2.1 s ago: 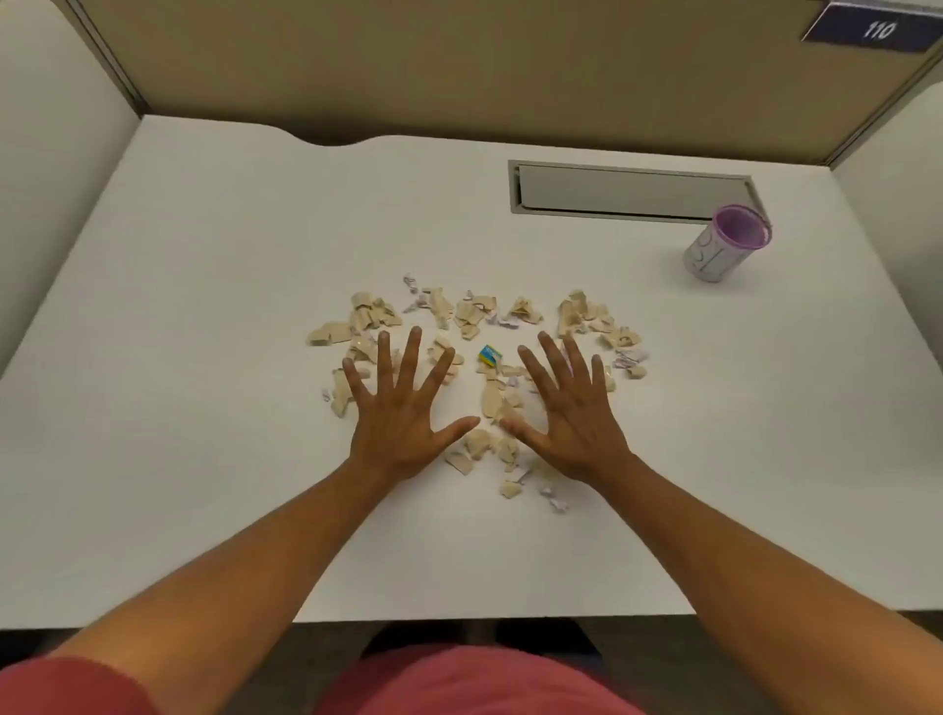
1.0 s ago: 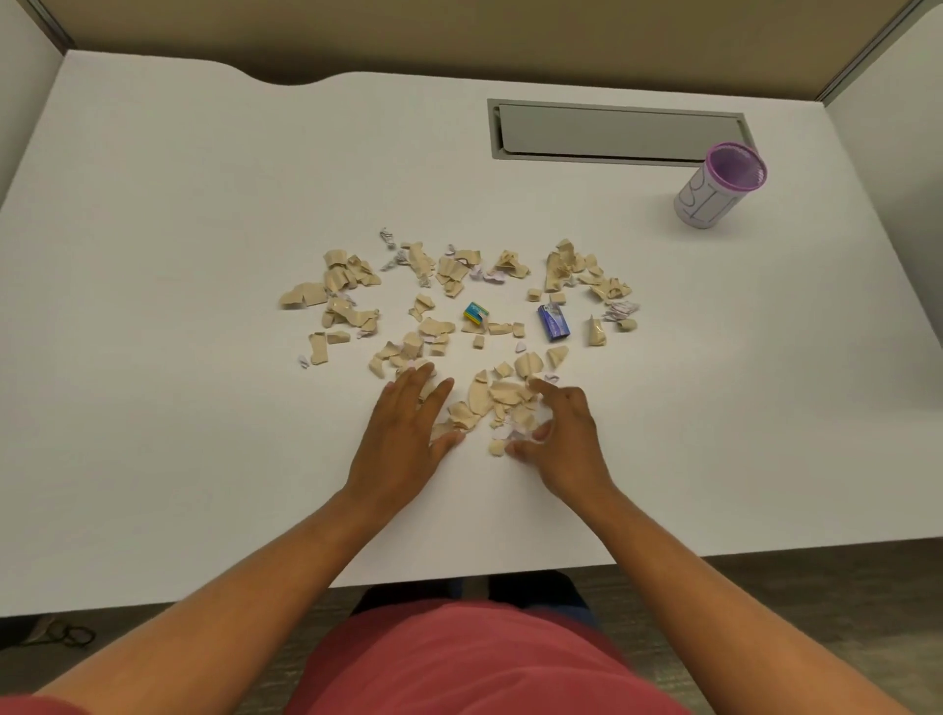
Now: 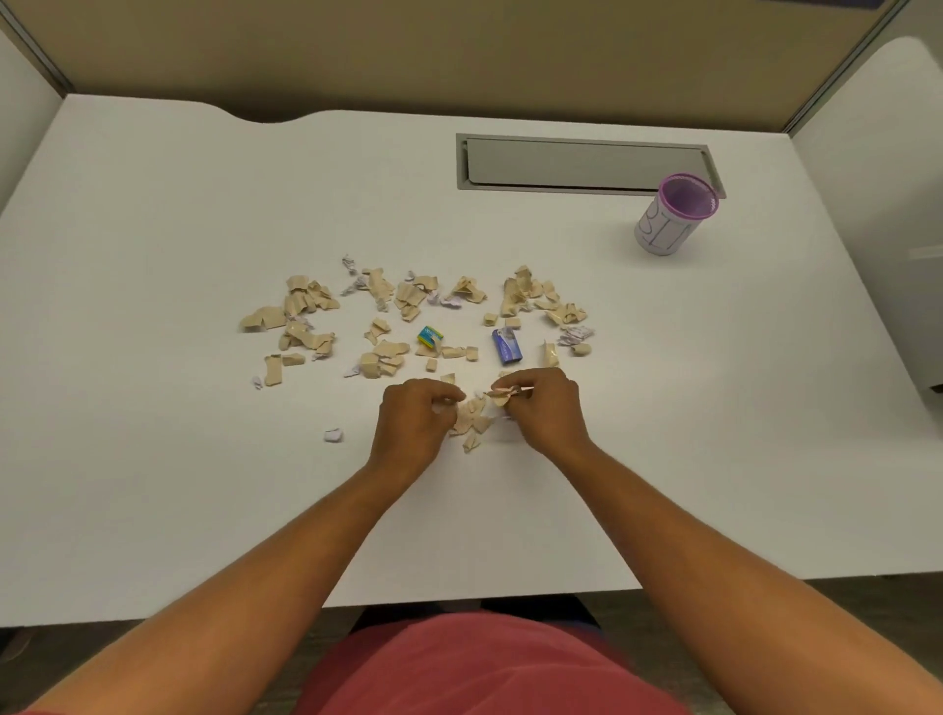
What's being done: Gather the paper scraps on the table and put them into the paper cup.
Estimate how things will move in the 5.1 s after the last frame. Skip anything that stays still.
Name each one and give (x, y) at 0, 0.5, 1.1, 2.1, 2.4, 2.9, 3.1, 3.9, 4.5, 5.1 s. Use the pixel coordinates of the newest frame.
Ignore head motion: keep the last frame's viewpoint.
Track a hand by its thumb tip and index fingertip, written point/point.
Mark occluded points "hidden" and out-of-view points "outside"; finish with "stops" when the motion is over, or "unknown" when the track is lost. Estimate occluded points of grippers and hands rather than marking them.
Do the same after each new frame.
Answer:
bunch of paper scraps: (477, 407) (633, 274) (705, 177) (681, 211) (681, 211) hidden hidden hidden hidden hidden
bunch of paper scraps: (542, 305) (542, 305) (542, 305) (542, 305) (542, 305) (557, 318) (545, 319) (540, 316) (615, 257) (688, 189)
left hand: (448, 406)/(458, 392) (624, 271)/(617, 257) (711, 165)/(698, 167) (617, 215)/(625, 210) (549, 286)/(527, 264) (526, 311)/(526, 287) (501, 321)/(484, 296) (539, 314)/(532, 314) (618, 248)/(606, 243) (696, 176)/(681, 173)
right hand: (516, 403)/(496, 388) (652, 280)/(647, 261) (704, 171)/(704, 175) (725, 201)/(714, 198) (647, 281)/(652, 262) (589, 339)/(603, 292) (573, 356)/(584, 304) (556, 320)/(551, 317) (637, 256)/(628, 247) (697, 176)/(703, 180)

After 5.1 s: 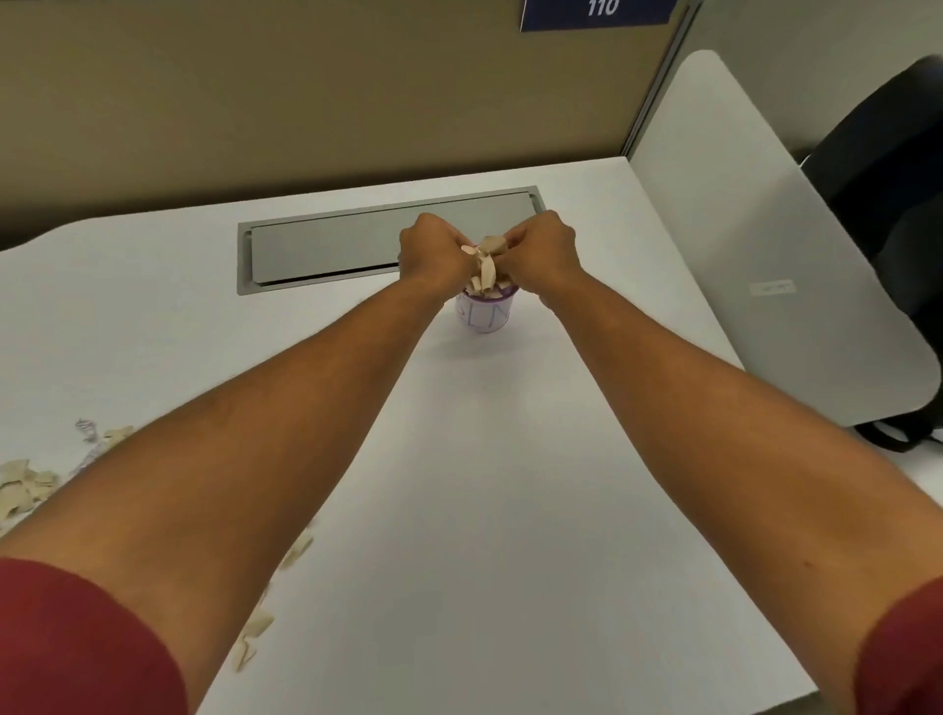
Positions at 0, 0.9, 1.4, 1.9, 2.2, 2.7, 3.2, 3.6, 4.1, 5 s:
bunch of paper scraps: (486, 262) (484, 285) stops
bunch of paper scraps: (21, 486) (21, 486) (21, 486) (21, 486) (21, 486) (14, 507) (140, 509) (153, 519) (160, 517) (391, 363)
bunch of paper scraps: hidden hidden hidden (118, 473) (118, 473) (103, 482) (75, 538) (83, 551) (118, 534) (430, 334)
left hand: (479, 255)/(468, 250) (414, 284)/(421, 271) (365, 424)/(371, 402) (280, 444)/(272, 417) (121, 515)/(102, 483) (66, 515)/(76, 482) (91, 543)/(82, 500) (99, 562)/(71, 491) (88, 551)/(99, 533) (367, 377)/(365, 357)
right hand: (485, 251)/(498, 252) (518, 279)/(515, 280) (462, 391)/(454, 381) (370, 474)/(365, 411) (327, 446)/(313, 441) (175, 469)/(172, 444) (109, 547)/(124, 499) (110, 585)/(120, 478) (161, 527)/(152, 525) (431, 345)/(431, 332)

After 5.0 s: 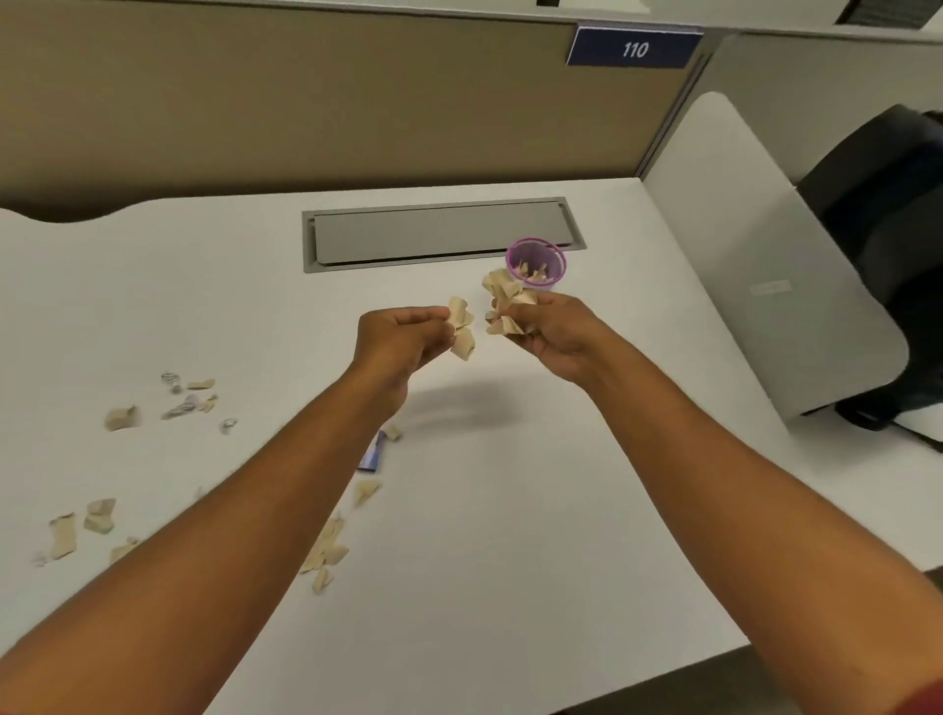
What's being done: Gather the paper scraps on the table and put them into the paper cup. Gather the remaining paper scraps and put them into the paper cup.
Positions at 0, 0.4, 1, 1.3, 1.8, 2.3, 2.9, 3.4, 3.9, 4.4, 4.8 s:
bunch of paper scraps: (461, 329) (506, 284) (493, 286) (500, 282) (527, 260) (541, 267) (541, 266) (543, 270) (531, 264) stops
bunch of paper scraps: (507, 299) (534, 257) (540, 265) (526, 272) (550, 266) hidden hidden hidden hidden hidden hidden
bunch of paper scraps: (326, 550) (326, 550) (326, 550) (326, 550) (326, 550) (326, 550) (326, 550) (326, 550) (326, 550) (318, 550) (270, 572)
left hand: (451, 334)/(447, 319) (499, 285)/(492, 273) (487, 286)/(482, 275) (493, 284)/(489, 272) (521, 259)/(517, 246) (542, 263)/(534, 251) (535, 259)/(546, 245) (537, 270)/(534, 259) (402, 348)/(401, 337) (317, 501)/(319, 461) (234, 531)/(222, 481)
right hand: (502, 312)/(497, 303) (537, 257)/(534, 253) (538, 263)/(527, 242) (529, 280)/(525, 259) (563, 351)/(565, 325) (552, 366)/(561, 330) (555, 365)/(562, 330) (553, 366)/(561, 329) (533, 388)/(528, 366) (403, 487)/(399, 441) (311, 560)/(311, 512)

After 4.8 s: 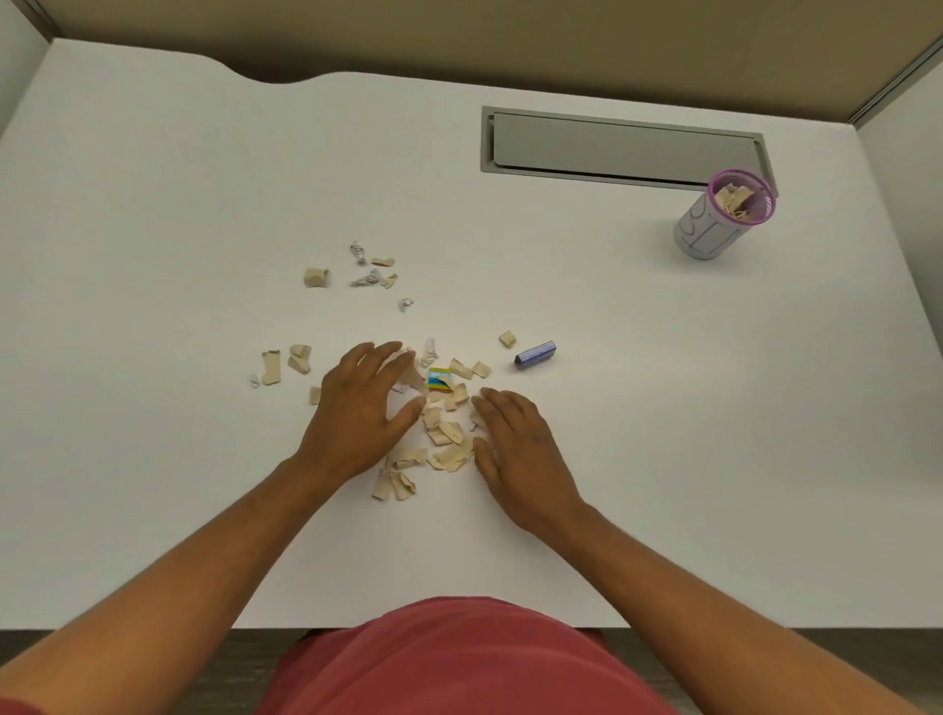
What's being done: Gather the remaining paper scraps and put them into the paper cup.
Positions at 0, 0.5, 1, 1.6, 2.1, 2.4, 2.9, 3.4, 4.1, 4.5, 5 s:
bunch of paper scraps: (439, 441) (421, 443) (427, 450) (416, 436) (409, 447) (415, 443) (423, 420) (525, 341) (702, 222) (718, 199) (753, 163)
bunch of paper scraps: hidden hidden hidden hidden hidden hidden (445, 419) (566, 344) (742, 196) (725, 205) (730, 202)
left hand: (419, 396)/(407, 351) (404, 438)/(405, 377) (422, 431)/(413, 378) (395, 456)/(393, 398) (382, 488)/(379, 393) (396, 467)/(410, 410) (392, 422)/(404, 407) (523, 350)/(524, 337) (713, 232)/(694, 224) (727, 210)/(710, 202) (763, 171)/(752, 162)
right hand: (483, 438)/(482, 398) (456, 437)/(461, 405) (445, 420)/(452, 384) (412, 466)/(442, 408) (404, 502)/(450, 402) (415, 473)/(410, 410) (449, 429)/(439, 414) (582, 355)/(578, 342) (738, 198)/(738, 186) (722, 219)/(714, 192) (729, 204)/(728, 187)

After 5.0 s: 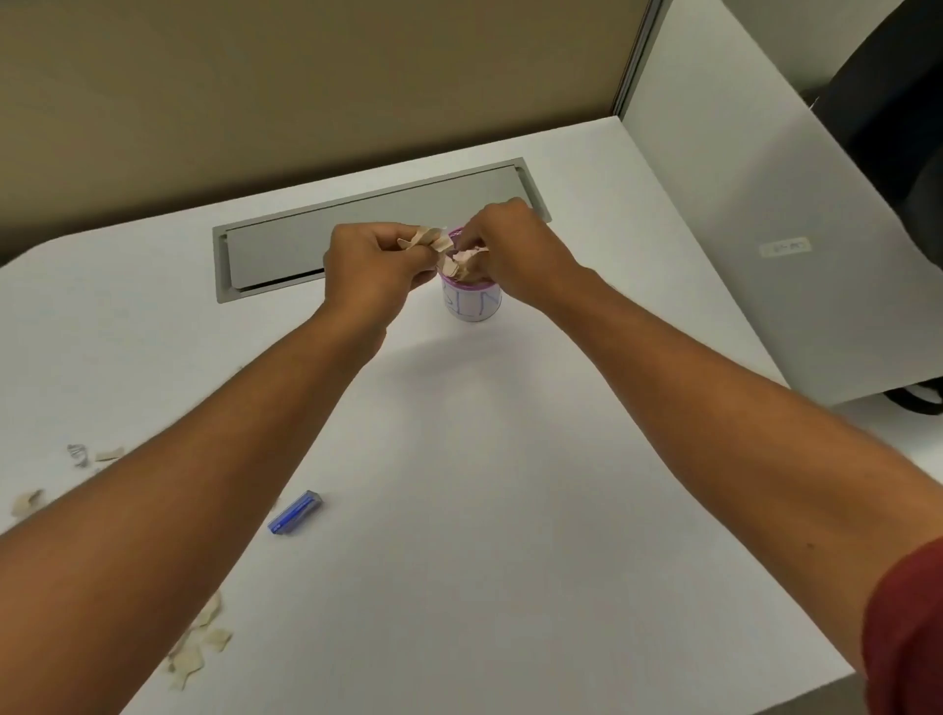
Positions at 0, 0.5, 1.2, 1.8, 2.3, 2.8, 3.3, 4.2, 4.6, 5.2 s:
bunch of paper scraps: (429, 242) (484, 265) (491, 270) (486, 265) (468, 263) stops
bunch of paper scraps: (197, 643) (197, 643) (197, 643) (197, 643) (197, 643) (197, 643) (197, 643) (197, 643) (168, 652) (156, 636)
small yellow and blue box: (169, 595) (169, 595) (169, 595) (169, 595) (169, 595) (169, 595) (169, 595) (169, 595) (156, 615) (155, 612)
left hand: (440, 249)/(433, 238) (486, 269)/(478, 246) (481, 276)/(479, 249) (471, 270)/(477, 258) (249, 430)/(269, 419) (64, 554)/(46, 504) outside (68, 604)/(89, 544) (78, 704)/(60, 621) (126, 676)/(83, 589)
right hand: (462, 268)/(460, 247) (505, 351)/(518, 314) (504, 355)/(519, 316) (502, 356)/(516, 318) (384, 429)/(368, 415) (163, 515)/(186, 451) (53, 488)/(56, 444) (183, 544)/(206, 492) (161, 645)/(159, 590) (153, 685)/(154, 633)

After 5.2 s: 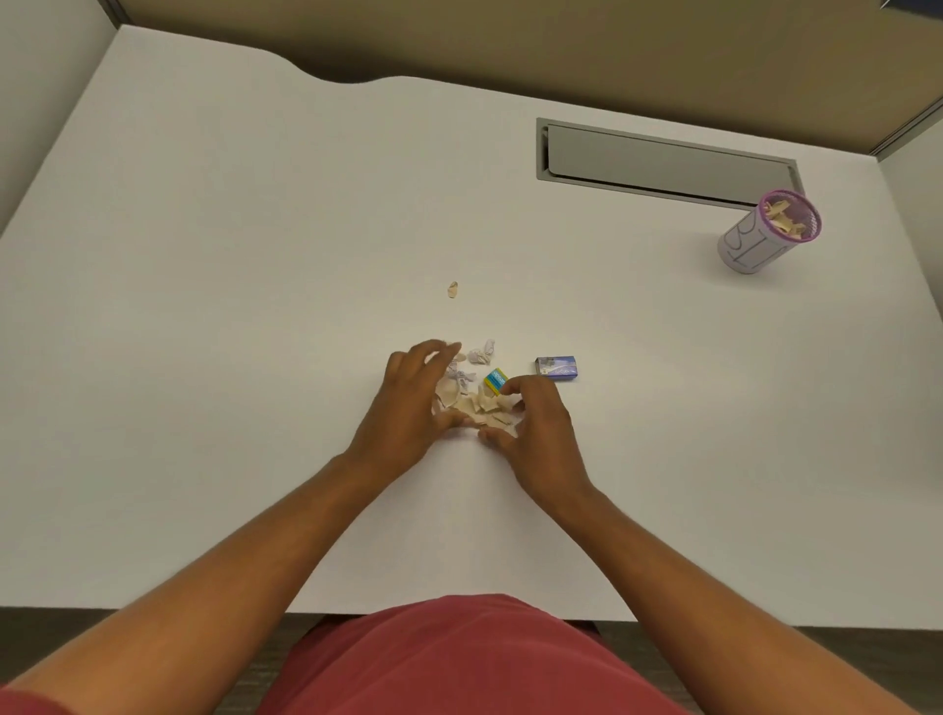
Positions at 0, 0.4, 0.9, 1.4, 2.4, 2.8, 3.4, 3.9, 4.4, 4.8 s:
bunch of paper scraps: (474, 404) (461, 402) (443, 398) (496, 376) (807, 243) (766, 220) stops
small bunch of paper scraps: hidden hidden hidden (456, 399) (643, 311) (743, 261) (761, 262) (794, 228) (796, 207) (806, 212)
small yellow and blue box: (497, 382) (492, 362) stops
left hand: (471, 417)/(455, 343) (451, 430)/(444, 357) (407, 414)/(403, 352) (473, 422)/(459, 350) (634, 301)/(639, 291) (734, 248)/(737, 237) (754, 248)/(755, 237) (795, 212)/(789, 202) (803, 211)/(803, 191) (807, 214)/(809, 201)
right hand: (482, 434)/(500, 395) (464, 435)/(479, 383) (474, 421)/(440, 385) (505, 380)/(494, 372) (796, 252)/(802, 238) (773, 216)/(770, 211) (759, 223)/(770, 201) (834, 197)/(830, 190) (782, 315)/(778, 299) (778, 318)/(770, 307)

